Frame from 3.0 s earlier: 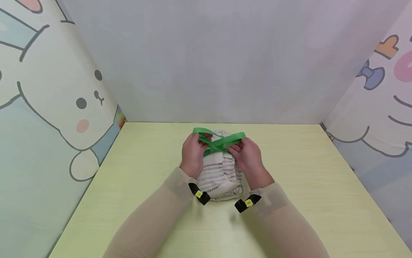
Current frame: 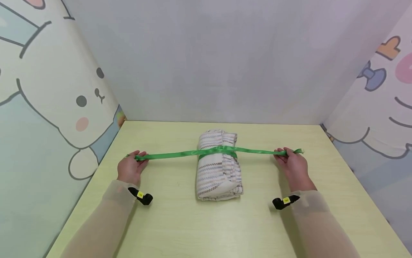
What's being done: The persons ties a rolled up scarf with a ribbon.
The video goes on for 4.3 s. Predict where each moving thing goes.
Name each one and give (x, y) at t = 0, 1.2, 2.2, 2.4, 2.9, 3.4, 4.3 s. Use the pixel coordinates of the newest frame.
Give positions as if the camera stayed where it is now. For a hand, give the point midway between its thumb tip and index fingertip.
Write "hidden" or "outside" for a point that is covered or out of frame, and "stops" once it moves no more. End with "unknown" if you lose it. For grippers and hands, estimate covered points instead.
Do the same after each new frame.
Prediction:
left hand: (133, 153) (193, 144) (208, 153) (207, 152) (204, 152) (201, 150) (199, 157)
right hand: (290, 148) (236, 142) (224, 149) (224, 148) (228, 147) (234, 147) (236, 155)

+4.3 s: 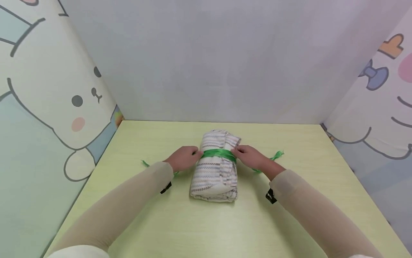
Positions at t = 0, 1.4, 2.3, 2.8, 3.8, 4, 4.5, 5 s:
left hand: (198, 158) (195, 160) (193, 160) (165, 161) (135, 170) (136, 170) (144, 160) (163, 159)
right hand: (235, 156) (238, 156) (238, 157) (260, 158) (285, 168) (285, 170) (277, 165) (257, 164)

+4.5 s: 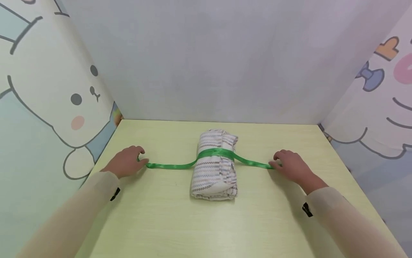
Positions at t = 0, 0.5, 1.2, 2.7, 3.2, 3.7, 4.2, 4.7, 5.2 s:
left hand: (143, 159) (162, 157) (181, 170) (185, 156) (193, 152) (184, 150) (183, 145) (176, 144) (181, 143)
right hand: (275, 164) (256, 163) (240, 168) (245, 154) (242, 151) (247, 150) (252, 146) (252, 146) (248, 146)

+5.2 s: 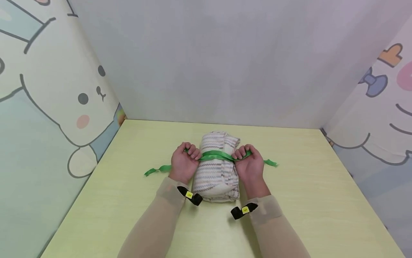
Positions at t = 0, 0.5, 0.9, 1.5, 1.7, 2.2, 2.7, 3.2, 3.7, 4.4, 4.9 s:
left hand: (184, 144) (192, 143) (206, 147) (204, 144) (201, 143) (209, 148) (216, 141) (218, 138) (216, 135) (216, 152) (221, 154)
right hand: (251, 148) (240, 147) (229, 146) (230, 144) (230, 143) (229, 144) (222, 146) (219, 149) (218, 149) (218, 143) (224, 147)

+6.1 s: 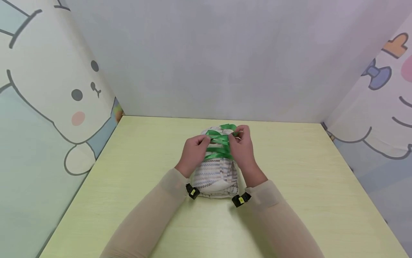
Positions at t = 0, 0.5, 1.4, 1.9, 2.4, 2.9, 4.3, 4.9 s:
left hand: (208, 144) (209, 133) (210, 136) (210, 143) (211, 145) (212, 142) (184, 142) (173, 141)
right hand: (233, 133) (217, 145) (218, 150) (218, 145) (223, 137) (236, 140) (269, 155) (279, 158)

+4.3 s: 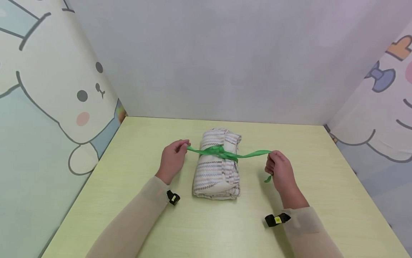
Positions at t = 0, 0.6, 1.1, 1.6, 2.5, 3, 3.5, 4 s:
left hand: (187, 143) (175, 142) (171, 145) (171, 155) (206, 151) (207, 157) (203, 158) (192, 154)
right hand: (272, 157) (282, 160) (287, 160) (284, 164) (230, 153) (228, 156) (230, 158) (242, 159)

